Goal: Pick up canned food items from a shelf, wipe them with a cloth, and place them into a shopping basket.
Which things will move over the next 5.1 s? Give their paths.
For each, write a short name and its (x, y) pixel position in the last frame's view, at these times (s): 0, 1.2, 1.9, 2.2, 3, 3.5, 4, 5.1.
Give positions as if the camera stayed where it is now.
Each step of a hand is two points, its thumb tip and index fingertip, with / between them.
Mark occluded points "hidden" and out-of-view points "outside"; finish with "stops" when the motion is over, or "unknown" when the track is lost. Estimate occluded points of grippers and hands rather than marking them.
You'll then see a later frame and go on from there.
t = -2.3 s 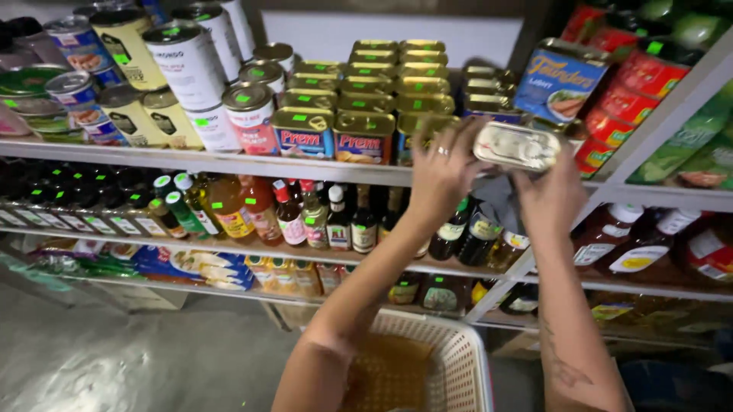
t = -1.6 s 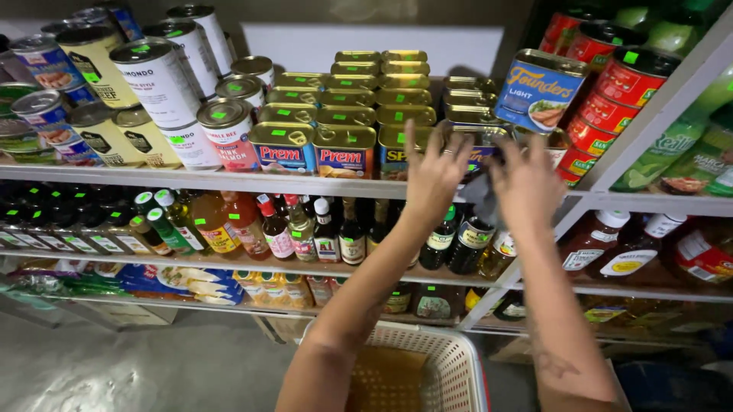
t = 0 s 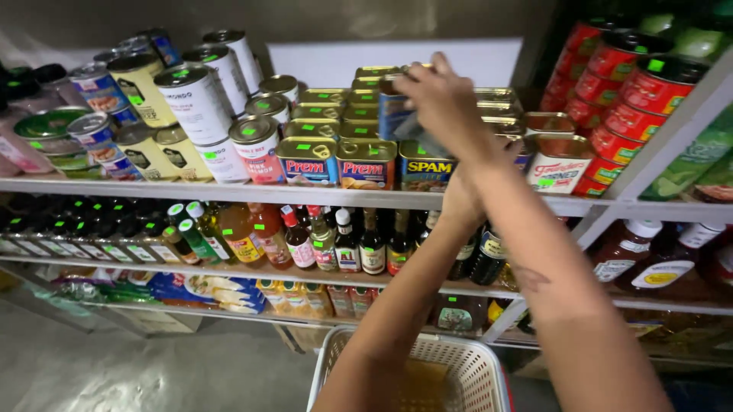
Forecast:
purple Founders Classic can: (512, 153) (484, 161) (476, 158) (476, 152) (489, 150) (488, 149) (495, 161) (495, 161)
gray cloth: (415, 128) hidden (551, 183) (493, 188) (504, 197) (513, 190) (529, 128) (530, 124)
left hand: (497, 175)/(494, 168) (513, 106)/(505, 93) (500, 103)/(495, 88) (518, 87)/(500, 61) (473, 156)/(463, 107) (488, 127)/(477, 108) (473, 94)/(471, 96) (481, 85)/(486, 82)
right hand: (423, 80)/(403, 79) (503, 159)/(503, 123) (496, 150)/(486, 132) (519, 154)/(508, 113) (522, 163)/(510, 130) (532, 149)/(514, 132) (526, 103)/(526, 104) (529, 93)/(525, 89)

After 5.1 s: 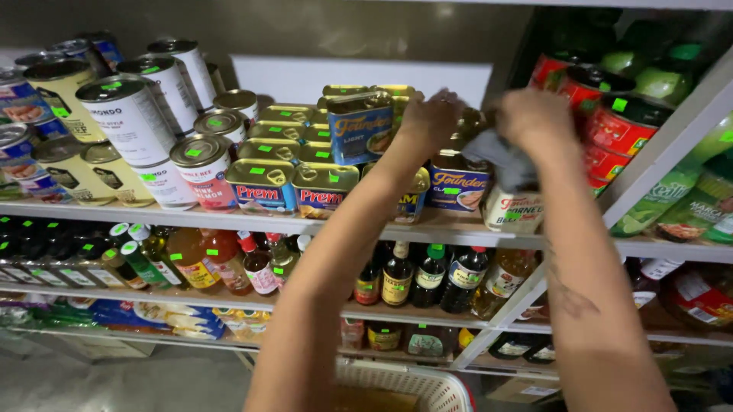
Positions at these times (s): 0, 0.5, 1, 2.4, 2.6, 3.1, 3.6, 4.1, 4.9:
blue Founders Light can: (362, 129) (362, 129) (372, 121) (334, 352) (333, 338) (334, 340) (364, 341) (353, 336) (334, 334)
gray cloth: (502, 158) (496, 207) (464, 128) (329, 336) (328, 361) (330, 339) (371, 374) (368, 303) (350, 330)
left hand: (451, 115)/(457, 111) (446, 176)/(442, 156) (379, 117)/(353, 55) (309, 331)/(321, 328) (311, 330)/(333, 325) (358, 357)/(336, 329) (362, 342)/(340, 304) (324, 319)/(354, 319) (294, 321)/(332, 309)
right hand: (502, 126)/(498, 120) (489, 177)/(493, 168) (482, 74)/(485, 60) (337, 342)/(337, 340) (337, 363)/(333, 345) (332, 325)/(333, 325) (371, 330)/(380, 314) (364, 316)/(367, 296) (355, 332)/(354, 318)

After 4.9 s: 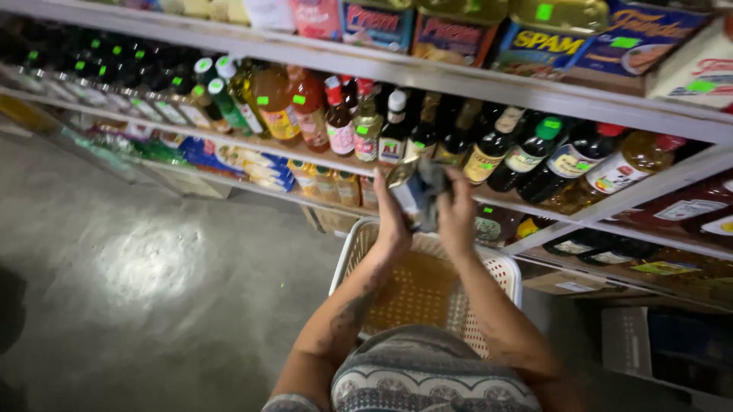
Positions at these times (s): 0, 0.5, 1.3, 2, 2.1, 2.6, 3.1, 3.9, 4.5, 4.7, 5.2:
blue Founders Light can: (409, 192) (610, 116) (650, 36) (623, 25) (630, 12) (621, 20) (607, 31) (610, 22) (636, 23) (630, 23) (621, 26)
gray cloth: (432, 187) (632, 185) (649, 112) (732, 78) outside outside (717, 94) (719, 79) (644, 101) (641, 108) (633, 117)
left hand: (372, 172)/(407, 170) (592, 153)/(562, 62) (613, 61)/outside outside outside outside outside outside (649, 11)/outside (662, 29)/outside (621, 27)/outside
right hand: (437, 190)/(438, 176) (595, 169)/(663, 127) (656, 67)/(689, 24) (653, 33)/outside (658, 22)/outside (663, 17)/outside (635, 35)/outside (653, 19)/outside (677, 40)/(678, 10) (663, 48)/outside (648, 53)/outside

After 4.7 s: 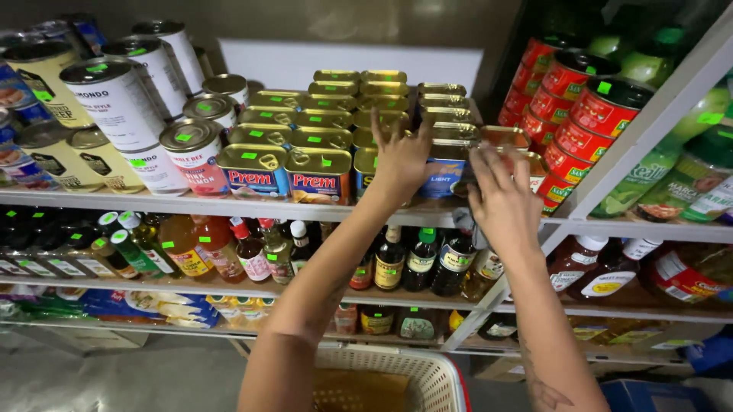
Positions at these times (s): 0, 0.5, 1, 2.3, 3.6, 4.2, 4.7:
blue Founders Light can: (444, 172) (445, 170) (447, 170) (431, 184) (447, 176) (449, 169) hidden
gray cloth: (471, 227) (471, 232) (457, 198) (501, 215) (501, 223) (506, 228) (506, 344)
left hand: (462, 176)/(427, 121) (447, 170)/(428, 140) (437, 138)/(443, 122) (456, 108)/(450, 90) (434, 159)/(435, 135) (426, 144)/(421, 145) (415, 314)/(418, 298)
right hand: (471, 186)/(470, 153) (465, 187)/(470, 153) (469, 188)/(463, 143) (435, 165)/(429, 147) (498, 174)/(495, 154) (514, 184)/(510, 171) (491, 320)/(490, 314)

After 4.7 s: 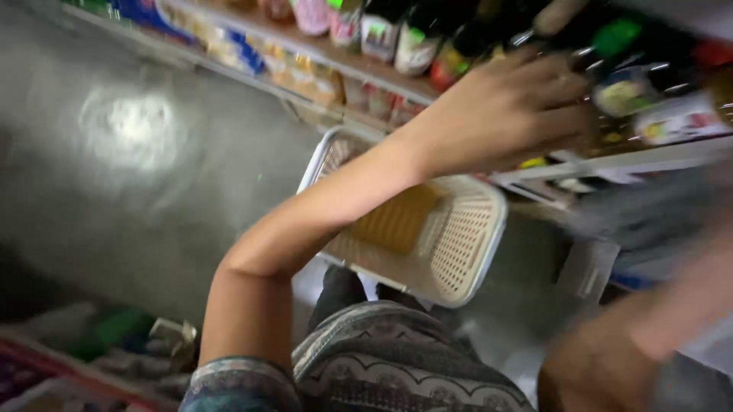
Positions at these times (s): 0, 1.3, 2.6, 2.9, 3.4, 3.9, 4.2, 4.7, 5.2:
red Founders can: hidden (388, 184) (514, 133) (578, 142) (552, 205) (514, 159) (470, 152) (442, 127) (456, 150)
gray cloth: (647, 217) hidden (561, 156) (552, 186) (591, 201) (589, 171) (537, 122) (512, 129) (460, 171)
left hand: (562, 139)/(586, 116) (361, 163)/(366, 150) (508, 130)/(498, 120) (546, 132)/(531, 129) (567, 244)/(572, 183) (499, 183)/(513, 142) (477, 183)/(473, 126) (459, 104)/(444, 75) (493, 116)/(479, 84)
right hand: (645, 182)/(656, 175) (403, 192)/(406, 193) (486, 179)/(518, 149) (544, 189)/(558, 177) (565, 213)/(599, 180) (562, 172)/(609, 139) (536, 116)/(535, 108) (469, 126)/(544, 91) (440, 157)/(502, 95)

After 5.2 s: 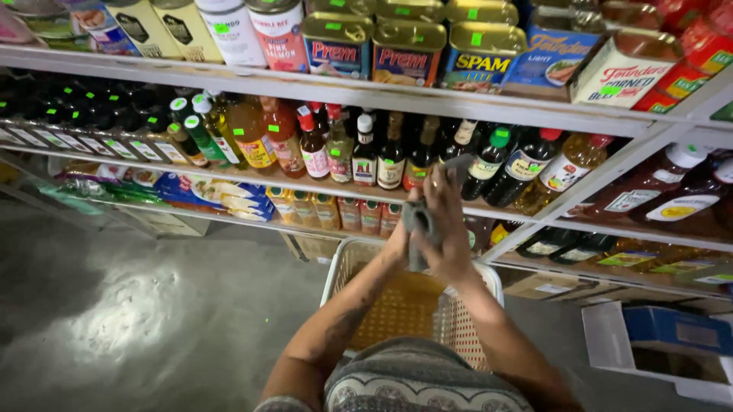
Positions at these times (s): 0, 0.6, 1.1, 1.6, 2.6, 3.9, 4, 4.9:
red Founders can: (421, 212) (420, 188) (456, 156) (579, 56) (552, 61) (559, 58) stops
gray cloth: (426, 220) (466, 200) (494, 199) (595, 104) (568, 90) (568, 98) stops
left hand: (435, 188)/(425, 179) (384, 167)/(421, 168) (481, 181)/(433, 133) (572, 89)/(550, 18) (525, 75)/(545, 24) (542, 81)/(541, 11) (542, 79)/(540, 13) (531, 82)/(554, 23)
right hand: (413, 216)/(432, 174) (439, 215)/(451, 201) (466, 223)/(503, 179) (572, 93)/(630, 53) (568, 96)/(594, 50) (561, 108)/(583, 59) (561, 107)/(583, 58) (562, 103)/(588, 51)

